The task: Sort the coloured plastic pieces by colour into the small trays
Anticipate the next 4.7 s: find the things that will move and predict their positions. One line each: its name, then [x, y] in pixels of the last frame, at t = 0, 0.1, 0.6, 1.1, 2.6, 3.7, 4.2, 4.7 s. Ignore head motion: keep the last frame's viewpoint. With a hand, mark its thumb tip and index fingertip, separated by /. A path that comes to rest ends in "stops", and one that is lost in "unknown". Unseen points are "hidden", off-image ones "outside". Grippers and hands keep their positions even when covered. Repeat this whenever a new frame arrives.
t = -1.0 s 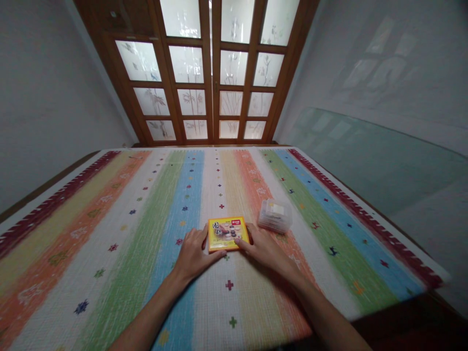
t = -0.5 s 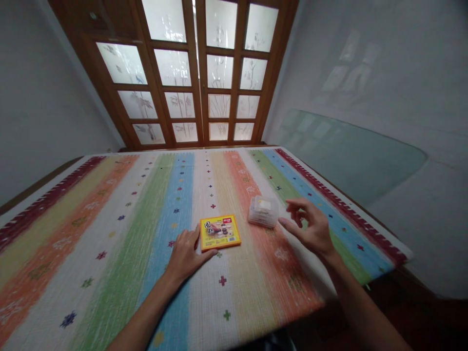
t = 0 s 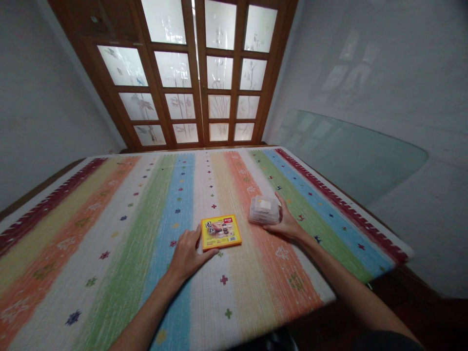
flat yellow box: [221, 232] [221, 232] [221, 232] [221, 232] [221, 236] hidden [265, 193] [266, 194]
stack of clear plastic trays: [264, 211] [264, 211] [258, 208] [225, 218] [220, 223] hidden [268, 181] [268, 183]
left hand: [215, 249]/[205, 224] [215, 249]/[205, 224] [214, 248]/[205, 224] [215, 249]/[205, 227] [215, 249]/[205, 231] [211, 241]/[203, 229] [208, 239]/[206, 234] [205, 227]/[206, 215]
right hand: [263, 228]/[274, 193] [263, 227]/[273, 194] [257, 225]/[267, 188] [230, 239]/[232, 192] [234, 250]/[230, 206] unknown

